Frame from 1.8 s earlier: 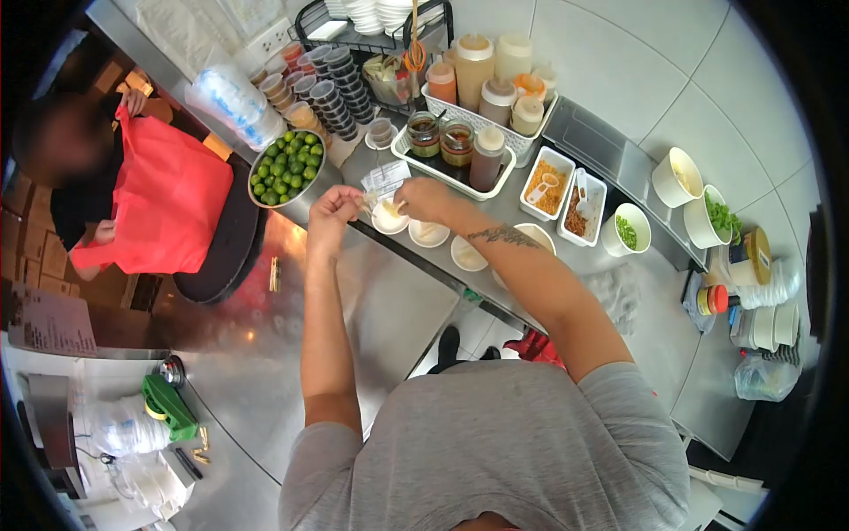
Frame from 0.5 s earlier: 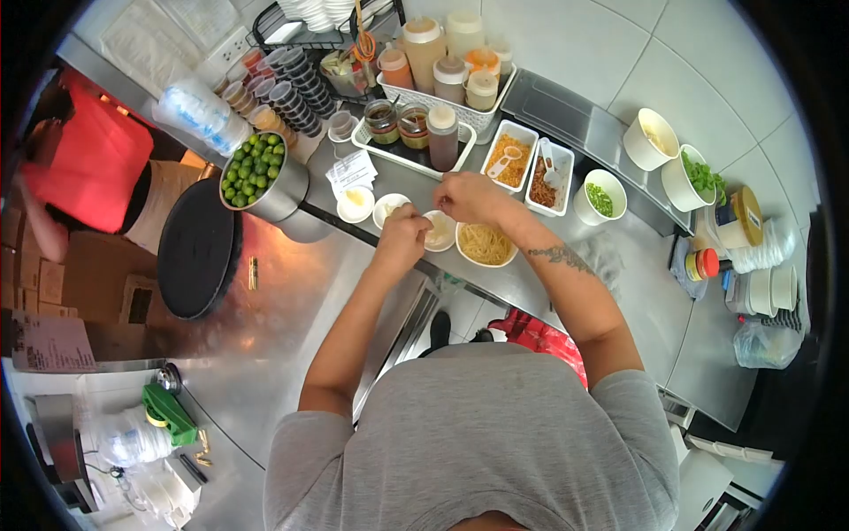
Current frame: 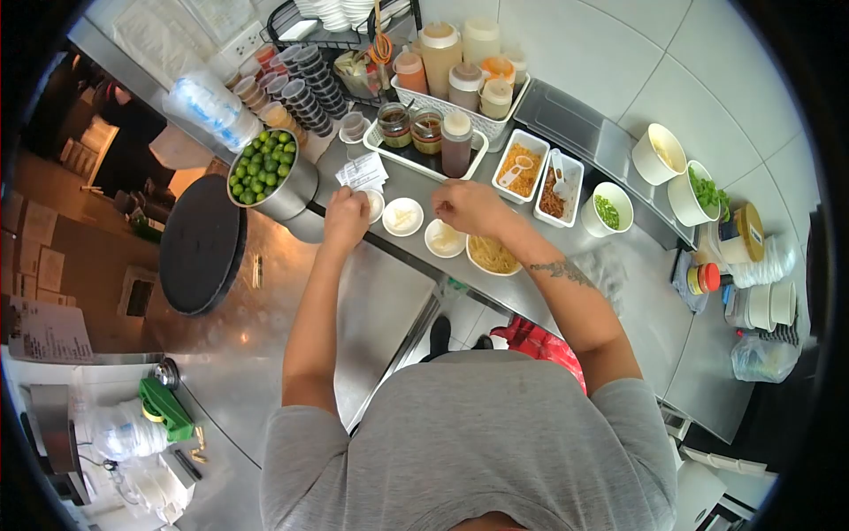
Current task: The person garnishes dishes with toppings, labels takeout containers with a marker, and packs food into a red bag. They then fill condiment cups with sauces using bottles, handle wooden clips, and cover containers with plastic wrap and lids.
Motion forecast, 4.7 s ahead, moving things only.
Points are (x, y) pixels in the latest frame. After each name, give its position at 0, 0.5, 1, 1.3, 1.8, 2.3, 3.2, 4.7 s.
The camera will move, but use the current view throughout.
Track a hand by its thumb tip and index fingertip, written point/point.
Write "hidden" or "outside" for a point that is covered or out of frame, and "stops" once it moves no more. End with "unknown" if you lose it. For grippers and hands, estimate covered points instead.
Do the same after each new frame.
white paper tub of shredded ginger: (495, 252) (499, 240) (503, 244) (502, 246) (498, 245) (504, 244) (512, 233) (512, 233)
left hand: (361, 207)/(366, 203) (357, 205)/(358, 204) (474, 258)/(476, 253) (480, 255)/(483, 252) (481, 243)/(475, 239) (398, 217)/(396, 217) (352, 215)/(352, 213) (341, 201)/(339, 202)
right hand: (444, 211)/(441, 208) (522, 225)/(520, 216) (523, 242)/(523, 216) (523, 243)/(521, 216) (526, 242)/(523, 217) (532, 237)/(531, 217) (372, 213)/(369, 206) (375, 209)/(374, 206)

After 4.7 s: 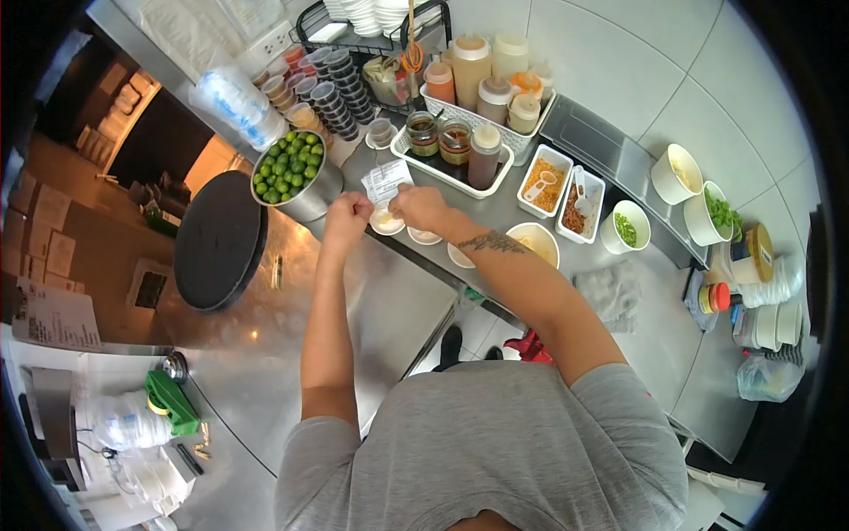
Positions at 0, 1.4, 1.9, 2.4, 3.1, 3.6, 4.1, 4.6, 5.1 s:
white paper tub of shredded ginger: (533, 247) (612, 150) (617, 130) stops
yellowish squeeze bottle of brown sauce: (524, 113) (524, 113) (524, 113) (537, 87) (351, 265) (350, 269) (349, 272) stops
left hand: (367, 207)/(365, 207) (422, 210)/(417, 211) (410, 217)/(412, 201) (438, 210)/(430, 184) (379, 273)/(353, 245) (367, 275)/(352, 262) (368, 272)/(353, 265) (364, 278)/(354, 265) (368, 279)/(362, 263)
right hand: (400, 216)/(399, 213) (641, 167)/(643, 161) (534, 122)/(567, 91) (529, 87)/(560, 45) (475, 268)/(468, 209) (461, 232)/(462, 205) (382, 183)/(375, 170) (473, 231)/(474, 208) (478, 273)/(493, 224)

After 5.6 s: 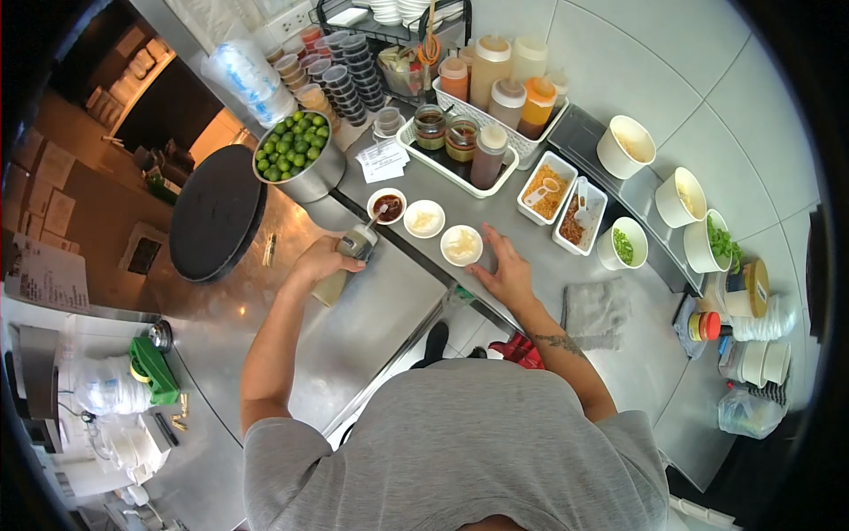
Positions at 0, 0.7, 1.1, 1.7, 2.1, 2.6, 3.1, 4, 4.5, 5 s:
yellowish squeeze bottle of brown sauce: (342, 264) (369, 270) (371, 267) (372, 270) (374, 272) (373, 272) (390, 280) (396, 282) stops
left hand: (359, 266)/(356, 254) (389, 278)/(381, 258) (392, 269)/(384, 256) (397, 274)/(386, 266) (400, 276)/(383, 259) (399, 276)/(386, 263) (409, 295)/(408, 274) (425, 290)/(424, 278) (420, 291)/(415, 283) (426, 290)/(418, 284)

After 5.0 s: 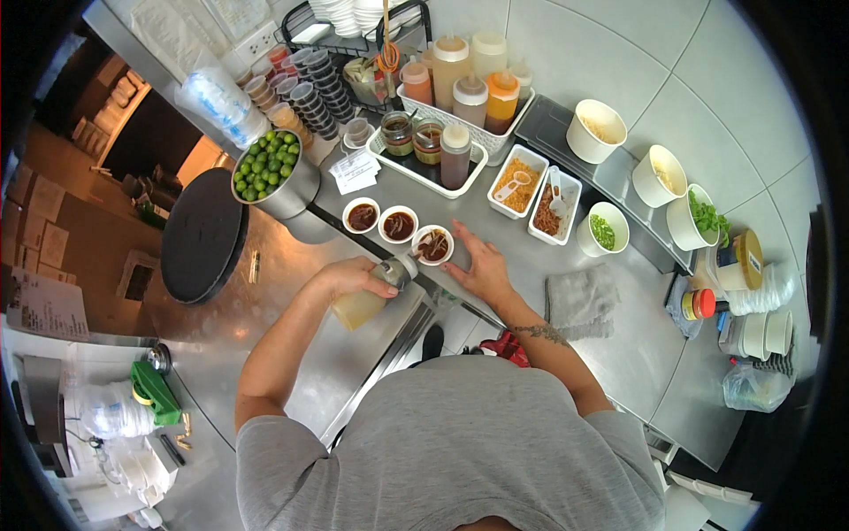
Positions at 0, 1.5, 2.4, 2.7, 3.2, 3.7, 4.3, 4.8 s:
yellowish squeeze bottle of brown sauce: (374, 291) (462, 121) (496, 109) stops
clear squeeze bottle of dark sauce: (521, 78) (525, 84) (543, 37) (542, 83) (321, 290) (316, 266) (317, 269) (345, 272)
left hand: (399, 294)/(393, 289) (486, 125)/(462, 71) (509, 93)/(498, 56) (540, 120)/(528, 50) (345, 287)/(320, 264) (332, 268)/(316, 255) (332, 270)/(318, 253) (363, 277)/(347, 259)
right hand: (446, 269)/(458, 222) (523, 97)/(533, 77) (541, 40)/(545, 7) (560, 102)/(550, 5) (465, 296)/(469, 251) (437, 271)/(450, 231) stops

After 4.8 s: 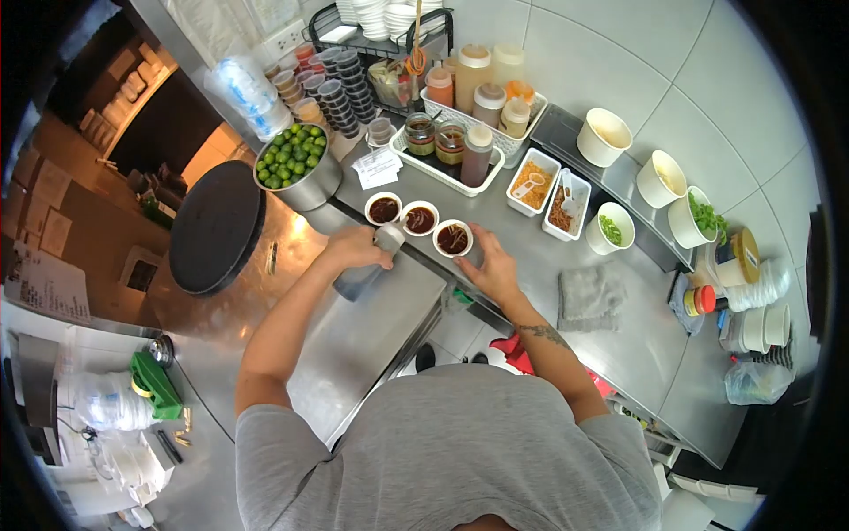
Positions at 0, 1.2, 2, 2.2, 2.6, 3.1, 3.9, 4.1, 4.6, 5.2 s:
clear squeeze bottle of dark sauce: (369, 262) (394, 273) (400, 271) (430, 209) (565, 60) (539, 86) hidden hidden hidden hidden
wooden clip: (272, 259) (272, 259) (272, 259) (272, 259) (272, 259) (272, 259) (272, 259) (272, 258) (187, 350) (216, 453)
left hand: (387, 266)/(370, 250) (411, 282)/(395, 264) (414, 282)/(403, 256) (447, 221)/(437, 171) (579, 71)/(552, 25) (544, 87)/(540, 75) (271, 245)/(261, 240) (274, 266)/(264, 259) (199, 358)/(192, 358) (228, 450)/(222, 447)
right hand: (460, 259)/(474, 224) (461, 259)/(477, 224) (462, 258)/(478, 223) (462, 257)/(478, 223) (463, 260)/(477, 227) (467, 256)/(480, 224) (461, 256)/(474, 222) (464, 257)/(479, 222) (472, 242)/(480, 220) (418, 326)/(419, 320)

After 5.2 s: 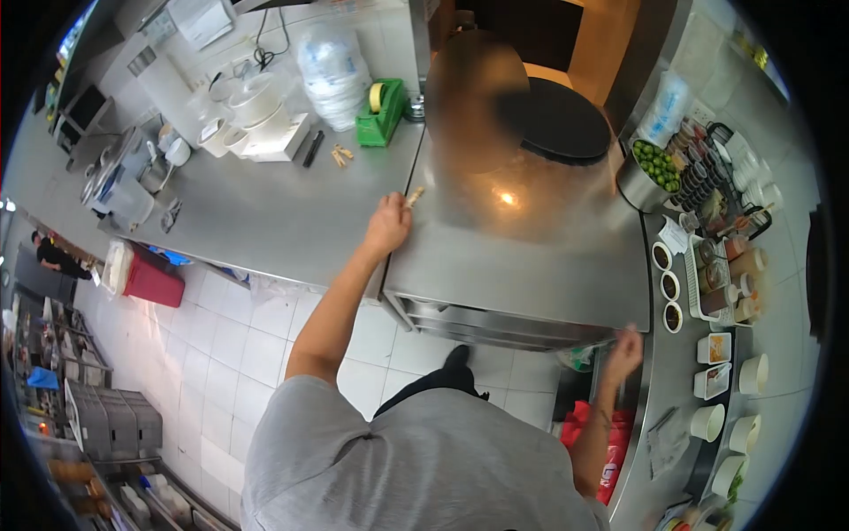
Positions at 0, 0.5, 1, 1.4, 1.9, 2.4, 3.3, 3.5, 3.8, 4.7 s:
wooden clip: (414, 198) (324, 240) (215, 214) (203, 252) (213, 294) (218, 281) hidden hidden hidden hidden
bunch of wooden clips: (341, 157) (341, 157) (342, 155) (314, 189) (286, 324) (248, 331) (259, 312) (265, 312) (286, 324) (298, 322)
left hand: (405, 211)/(401, 203) (350, 248)/(356, 245) (245, 211)/(249, 220) (233, 256)/(238, 257) (235, 295)/(237, 297) (243, 283)/(243, 287) (238, 304)/(247, 306) (247, 312)/(254, 311) (267, 305)/(269, 306) (280, 309)/(283, 317)
right hand: (625, 330)/(625, 328) (370, 253)/(373, 235) (327, 162)/(341, 154) (291, 197)/(304, 201) (270, 329)/(270, 332) (234, 333)/(238, 335) (245, 315)/(247, 314) (249, 319)/(252, 319) (268, 323)/(271, 323) (278, 325)/(289, 317)

